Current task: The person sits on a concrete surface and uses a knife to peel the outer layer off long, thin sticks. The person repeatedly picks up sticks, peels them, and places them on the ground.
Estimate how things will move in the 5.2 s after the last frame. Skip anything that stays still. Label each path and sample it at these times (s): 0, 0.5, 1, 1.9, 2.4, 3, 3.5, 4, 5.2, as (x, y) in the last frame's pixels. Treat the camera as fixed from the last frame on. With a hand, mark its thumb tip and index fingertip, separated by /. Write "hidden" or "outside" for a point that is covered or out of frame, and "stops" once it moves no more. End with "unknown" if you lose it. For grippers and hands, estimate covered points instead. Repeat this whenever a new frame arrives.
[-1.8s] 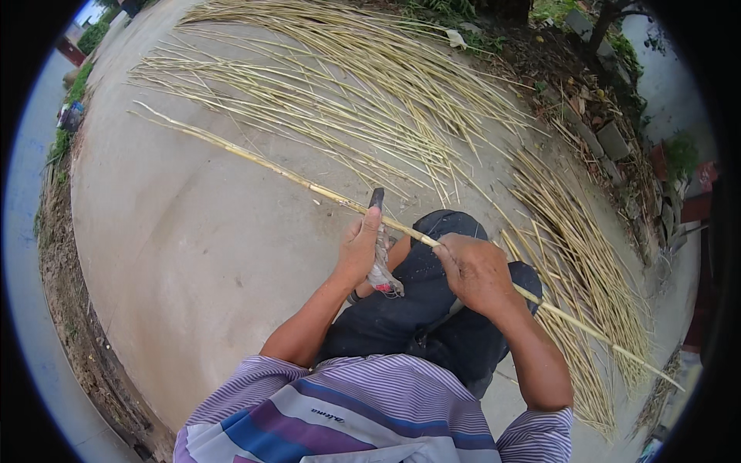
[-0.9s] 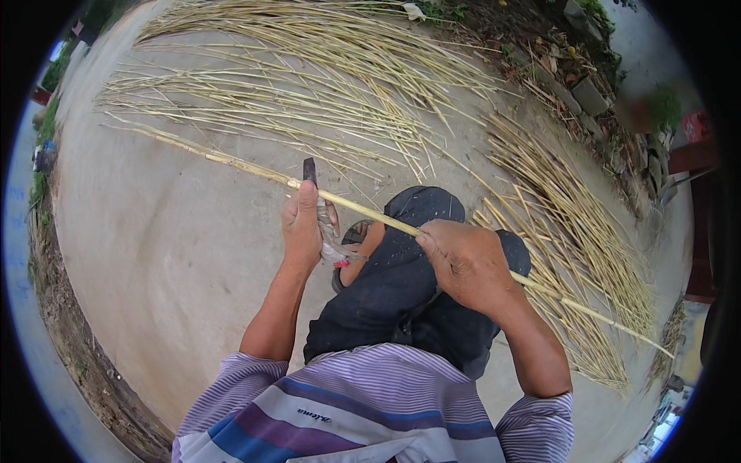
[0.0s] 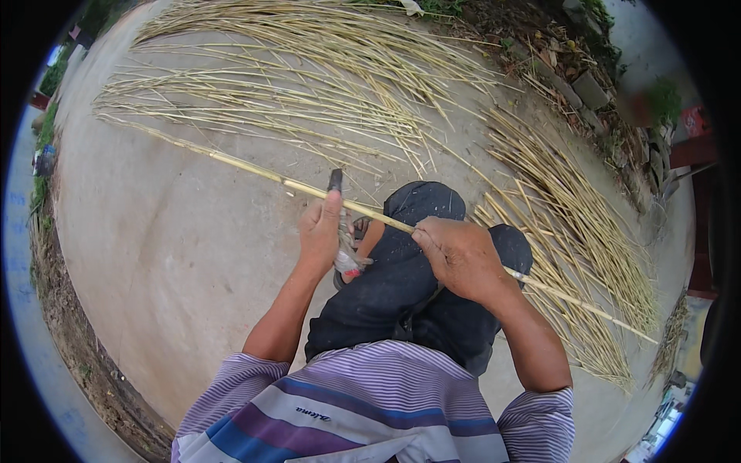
knife with cloth-wrapped handle: (340, 220) (380, 239) (365, 231) (341, 217) (390, 245) (396, 246) (389, 241) (385, 233) (383, 166)
long thin pale stick: (353, 207) (355, 211) (338, 203) (319, 192) (313, 195) (312, 189) (303, 186) (298, 176) (262, 89)
left hand: (333, 194)/(347, 220) (369, 208)/(376, 231) (370, 209)/(378, 231) (345, 197)/(355, 214) (382, 219)/(386, 230) (388, 220)/(387, 231) (379, 211)/(385, 229) (383, 205)/(391, 229) (390, 149)/(397, 162)
right hand: (421, 236)/(427, 240) (417, 236)/(424, 242) (415, 235)/(423, 241) (416, 236)/(426, 241) (403, 238)/(413, 245) (407, 235)/(417, 244) (420, 238)/(427, 242) (432, 240)/(440, 243) (435, 202)/(427, 207)

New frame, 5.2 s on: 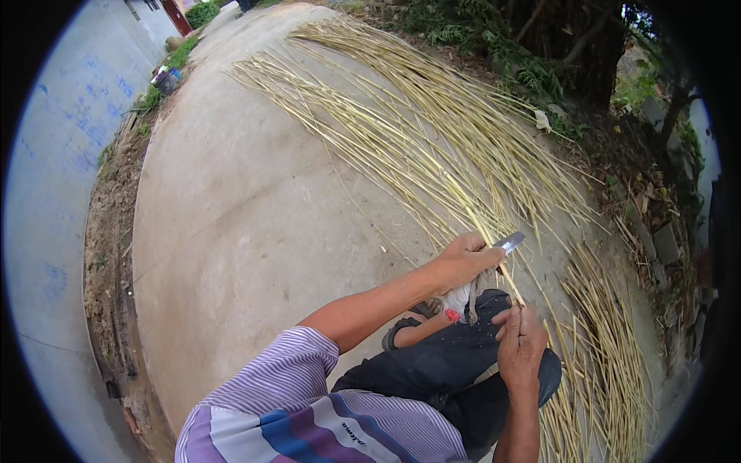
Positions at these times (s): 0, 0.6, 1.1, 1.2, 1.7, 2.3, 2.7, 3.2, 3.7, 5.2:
knife with cloth-wrapped handle: (484, 266) (466, 249) (474, 237) (451, 242) hidden hidden hidden (511, 284) (554, 342) (536, 362)
long thin pale stick: (423, 162) (447, 195) hidden hidden hidden hidden hidden hidden hidden hidden
long tan stick with thick end: hidden hidden hidden hidden hidden (544, 427) (569, 434) (603, 428) (594, 437) (583, 439)
left hand: (496, 255)/(495, 267) (482, 234)/(479, 244) (492, 236)/(481, 235) (464, 242)/(456, 241) (363, 313)/(356, 311) (365, 303)/(365, 294) (380, 287)/(374, 278) (522, 277)/(515, 277) (558, 357)/(553, 335) (549, 369)/(538, 357)
right hand: (512, 309)/(504, 310) (547, 417)/(547, 416) (469, 428)/(467, 429) (479, 421)/(477, 422) (524, 397)/(528, 395) (525, 394)/(527, 392) (551, 400)/(553, 397) (589, 391)/(600, 385) (569, 395)/(583, 382) (555, 393)/(560, 388)

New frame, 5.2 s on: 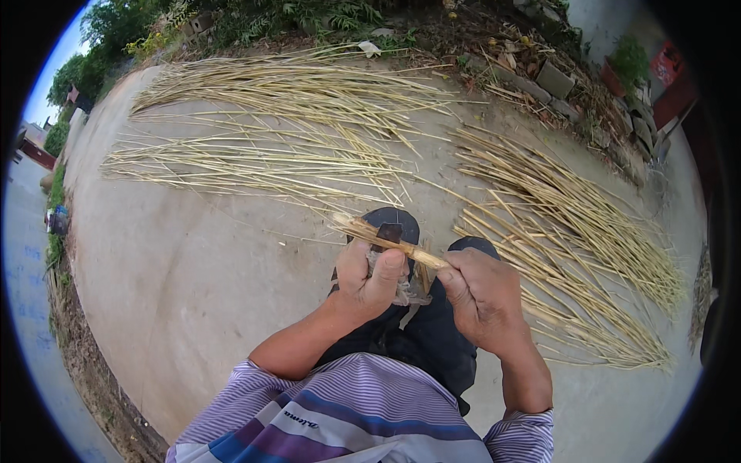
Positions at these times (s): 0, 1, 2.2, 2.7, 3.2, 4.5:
knife with cloth-wrapped handle: (388, 257) (346, 227) (392, 254) (395, 253) (375, 239) (385, 246)
long tan stick with thick end: (527, 306) (523, 304) (516, 297) (510, 292) (472, 268) (444, 262)
left hand: (397, 257)/(398, 251) (370, 232)/(362, 221) (414, 264)/(399, 250) (416, 258)/(403, 246) (395, 242)/(381, 242) (393, 245)/(379, 244)
right hand: (439, 276)/(444, 267) (435, 264)/(440, 254) (420, 266)/(428, 252) (425, 263)/(432, 252) (434, 266)/(440, 254) (421, 262)/(426, 249)

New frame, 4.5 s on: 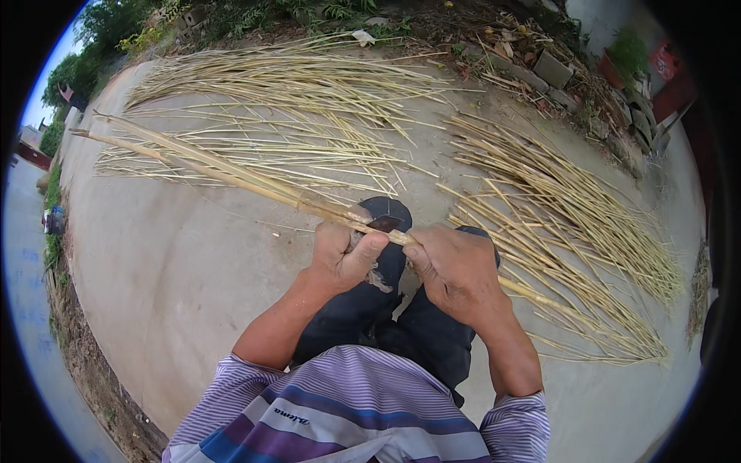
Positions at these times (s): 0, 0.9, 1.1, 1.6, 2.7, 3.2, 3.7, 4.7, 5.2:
knife with cloth-wrapped handle: (373, 235) (330, 212) (357, 219) (326, 210) (341, 230) (349, 256) (303, 232) (297, 255) (225, 254)
long tan stick with thick end: (434, 251) (406, 236) (399, 227) (393, 221) (370, 236) (359, 254) (333, 238) (297, 245) (268, 249)
left hand: (379, 234)/(367, 232) (330, 197)/(334, 216) (359, 210)/(353, 223) (333, 202)/(334, 221) (344, 220)/(349, 227) (348, 250)/(355, 253) (308, 228)/(315, 239) (296, 250)/(307, 250) (211, 245)/(245, 250)
right hand: (409, 251)/(415, 238) (413, 250)/(424, 245) (407, 245)/(420, 239) (415, 246)/(425, 239) (391, 260)/(404, 256) (379, 275)/(394, 273) (385, 278)/(398, 274) (331, 267)/(345, 261) (321, 262)/(337, 258)

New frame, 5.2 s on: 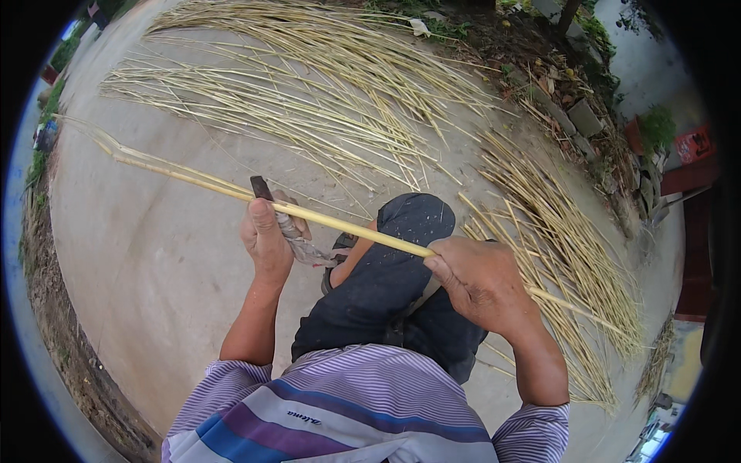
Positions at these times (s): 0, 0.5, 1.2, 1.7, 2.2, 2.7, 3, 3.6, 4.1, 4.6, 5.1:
knife with cloth-wrapped handle: (281, 220) (346, 239) (315, 225) (331, 225) (362, 243) (331, 222) (328, 218) (379, 240) (352, 224) (360, 224) (372, 235)
long tan stick with thick end: (353, 229) (348, 226) (330, 209) (329, 209) (329, 219) (330, 204) (330, 202) (334, 206) (332, 195) stops
left hand: (271, 206)/(303, 220) (333, 222)/(347, 227) (282, 196)/(307, 214) (311, 200)/(335, 222) (338, 220)/(360, 235) (308, 192)/(332, 216) (313, 190)/(336, 216) (368, 217)/(381, 232) (335, 193)/(354, 216) (347, 197)/(365, 220) (360, 206)/(375, 230)
right hand: (422, 259)/(437, 258) (380, 241)/(386, 237) (386, 231)/(400, 234) (383, 234)/(395, 231) (377, 244)/(380, 239) (392, 231)/(397, 231) (395, 231)/(403, 232) (391, 238)/(398, 234) (402, 231)/(413, 231) (404, 232)/(409, 229) (393, 237)/(401, 236)

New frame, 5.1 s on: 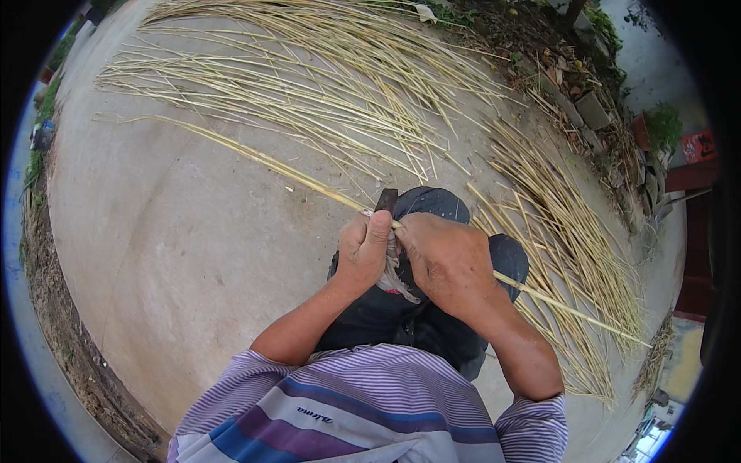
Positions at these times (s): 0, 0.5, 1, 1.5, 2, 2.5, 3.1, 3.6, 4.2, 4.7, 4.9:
knife with cloth-wrapped handle: (388, 237) (349, 219) (332, 210) (369, 226) (382, 232) (386, 234) (392, 240) (370, 255) (358, 259) (349, 287) (342, 298)
long tan stick with thick end: (342, 199) (325, 189) (317, 185) (311, 185) (294, 174) (284, 172) (274, 168) (227, 154) (228, 164) (209, 163) (203, 162)
left hand: (375, 208)/(389, 231) (344, 191)/(361, 216) (323, 185)/(339, 204) (362, 198)/(368, 221) (379, 206)/(379, 221) (385, 211)/(383, 227) (390, 211)/(391, 234) (385, 221)/(372, 254) (361, 223)/(377, 249) (365, 243)/(373, 250) (365, 259)/(361, 259)
right hand: (411, 242)/(420, 240) (420, 237)/(429, 237) (427, 232)/(435, 237) (416, 233)/(421, 235) (409, 230)/(414, 233) (410, 231)/(412, 238) (408, 228)/(414, 232) (400, 242)/(396, 253) (389, 250)/(387, 255) (328, 233)/(342, 228) (327, 231)/(338, 229)

